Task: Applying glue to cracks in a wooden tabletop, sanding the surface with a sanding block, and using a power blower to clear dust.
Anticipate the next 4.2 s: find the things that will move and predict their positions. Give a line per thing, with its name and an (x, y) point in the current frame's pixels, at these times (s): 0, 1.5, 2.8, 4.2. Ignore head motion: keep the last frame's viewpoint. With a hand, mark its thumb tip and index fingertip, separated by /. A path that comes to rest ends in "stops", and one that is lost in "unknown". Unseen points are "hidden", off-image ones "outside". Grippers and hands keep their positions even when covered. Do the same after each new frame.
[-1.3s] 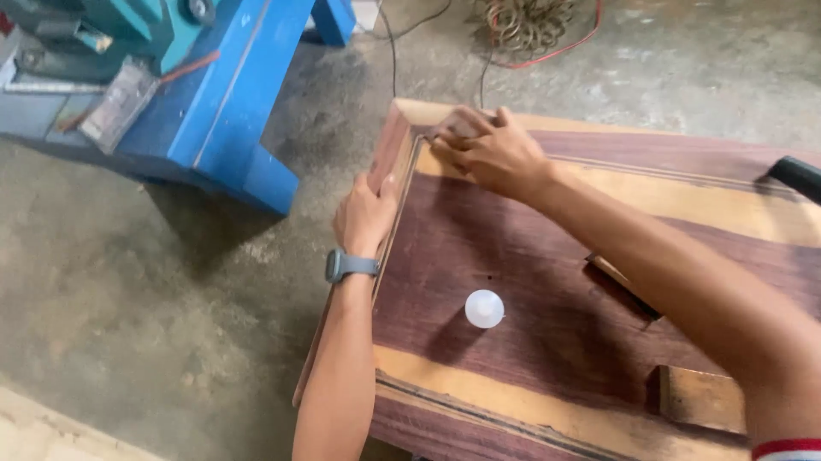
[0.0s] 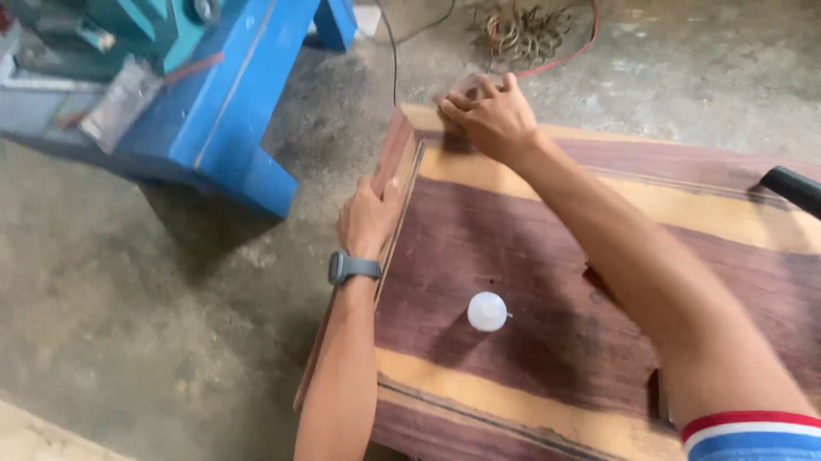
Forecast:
brown sandpaper sheet: (462, 108) (490, 117) (580, 135) (577, 134)
left hand: (392, 181)/(373, 186) (393, 178)/(373, 182) (485, 201)/(494, 164) (388, 139)/(389, 135)
right hand: (471, 123)/(442, 109) (507, 146)/(473, 119) (603, 173)/(572, 123) (582, 173)/(573, 131)

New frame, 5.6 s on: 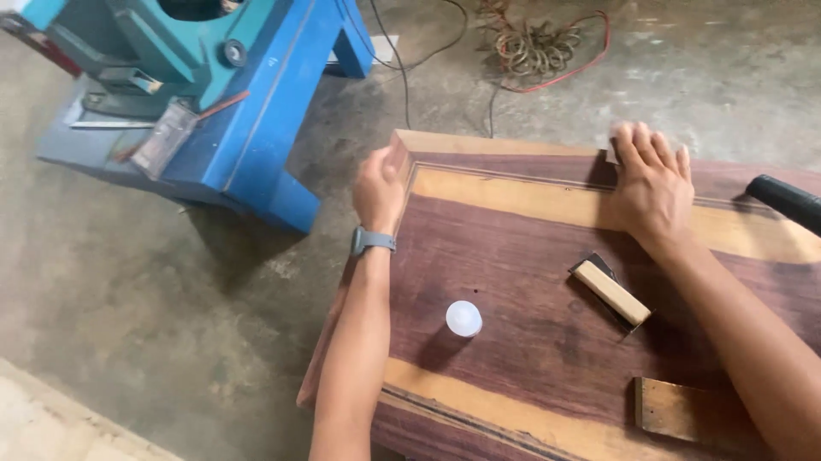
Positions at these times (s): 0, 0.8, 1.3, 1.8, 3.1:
brown sandpaper sheet: (618, 149) (621, 142) (621, 142) (594, 150) (423, 175)
left hand: (385, 171)/(392, 149) (437, 157)/(385, 131) (439, 160)/(383, 128) (385, 157)/(386, 143) (378, 149)/(387, 139)
right hand: (617, 168)/(621, 131) (615, 174)/(620, 134) (610, 170)/(617, 136) (600, 177)/(590, 136) (428, 216)/(412, 197)

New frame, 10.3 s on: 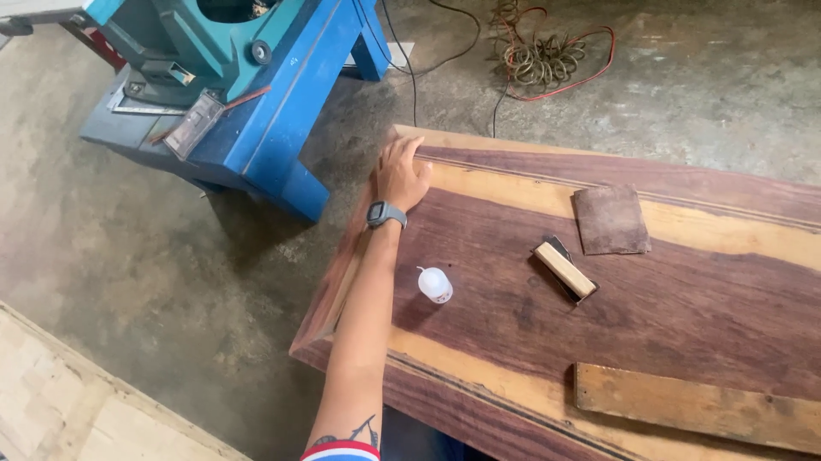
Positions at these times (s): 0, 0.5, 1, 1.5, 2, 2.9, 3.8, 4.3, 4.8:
white plastic glue bottle: (435, 286) (435, 286) (435, 286) (479, 232) (509, 192) (508, 189) (508, 190) (477, 214) (378, 178)
left hand: (429, 168)/(424, 139) (408, 179)/(409, 166) (410, 172)/(413, 167) (403, 171)/(408, 166) (401, 169)/(407, 163) (400, 171)/(407, 164) (399, 170)/(406, 164) (494, 214)/(490, 213) (401, 181)/(386, 169)
right hand: (523, 437)/(525, 373) (489, 434)/(487, 350) (449, 339)/(467, 259) (468, 236)/(479, 224) (513, 179)/(520, 192) (509, 175)/(515, 192) (510, 175)/(516, 191) (460, 229)/(480, 208) (616, 204)/(672, 216)

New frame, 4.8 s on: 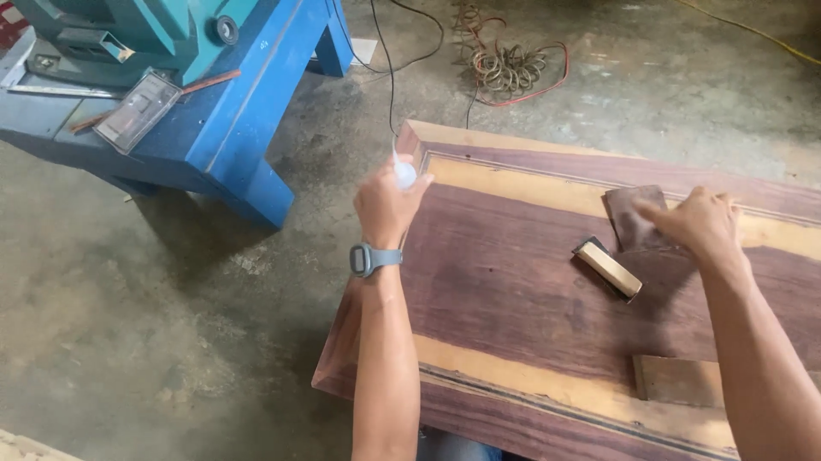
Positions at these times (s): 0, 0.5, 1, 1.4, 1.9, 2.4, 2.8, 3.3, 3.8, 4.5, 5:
brown sandpaper sheet: (634, 214) (572, 178) (486, 163) (480, 151) (479, 176) (473, 145) (477, 153) (483, 175) (476, 146) (480, 149) (488, 166)
left hand: (430, 178)/(410, 164) (422, 197)/(397, 145) (380, 176)/(384, 197) stops
right hand: (635, 203)/(681, 214) (561, 201)/(575, 176) (481, 188)/(470, 168) (475, 176)/(465, 164) (490, 197)/(467, 178) (474, 174)/(466, 157) (476, 175)/(463, 157) (482, 195)/(469, 178) (485, 174)/(475, 155) (485, 167)/(469, 162) (480, 172)/(473, 168)

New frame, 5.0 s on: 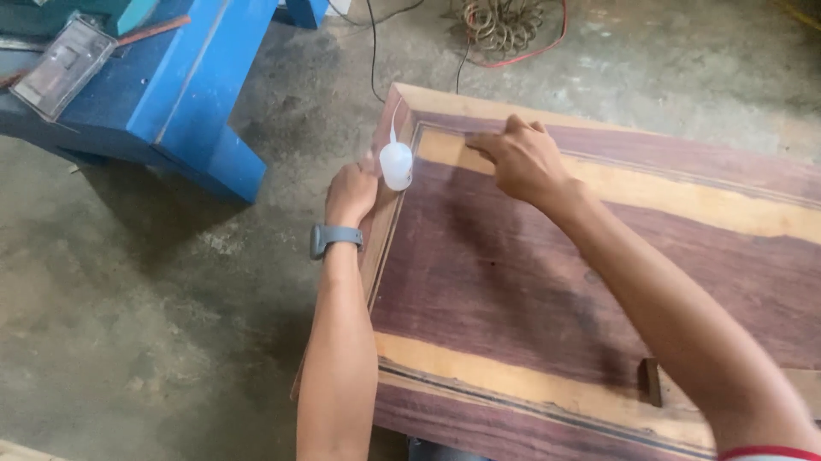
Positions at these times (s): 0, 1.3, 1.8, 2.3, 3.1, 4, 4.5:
brown sandpaper sheet: (493, 141) (474, 114) (468, 122) (464, 117) (460, 98) (461, 138) (468, 160)
right hand: (479, 146)/(470, 141) (486, 140)/(464, 124) (462, 143)/(448, 137) (471, 118)/(471, 130) (476, 112)/(465, 110) (462, 160)/(451, 141) (465, 180)/(449, 156)

